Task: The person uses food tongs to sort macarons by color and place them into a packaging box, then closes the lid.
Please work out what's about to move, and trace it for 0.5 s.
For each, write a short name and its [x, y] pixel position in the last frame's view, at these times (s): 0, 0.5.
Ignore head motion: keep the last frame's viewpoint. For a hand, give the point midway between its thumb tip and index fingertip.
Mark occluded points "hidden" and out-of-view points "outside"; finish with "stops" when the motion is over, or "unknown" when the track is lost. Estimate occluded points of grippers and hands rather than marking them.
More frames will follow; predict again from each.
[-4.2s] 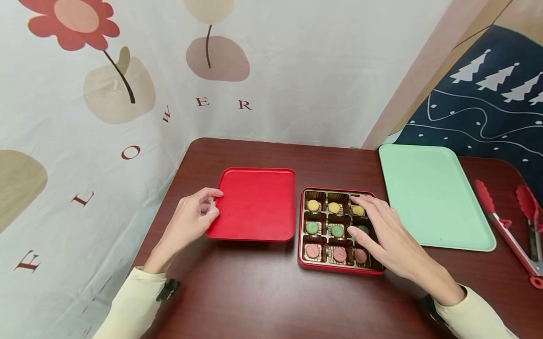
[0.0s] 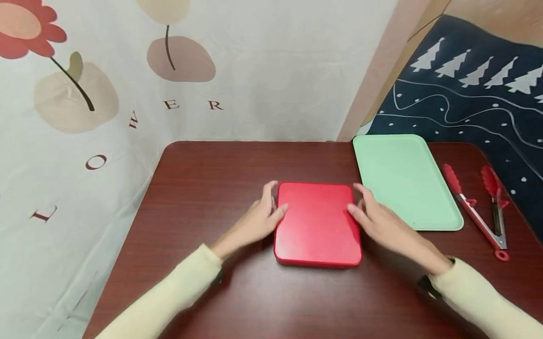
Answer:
left hand: [277, 197] [280, 184]
right hand: [342, 200] [337, 189]

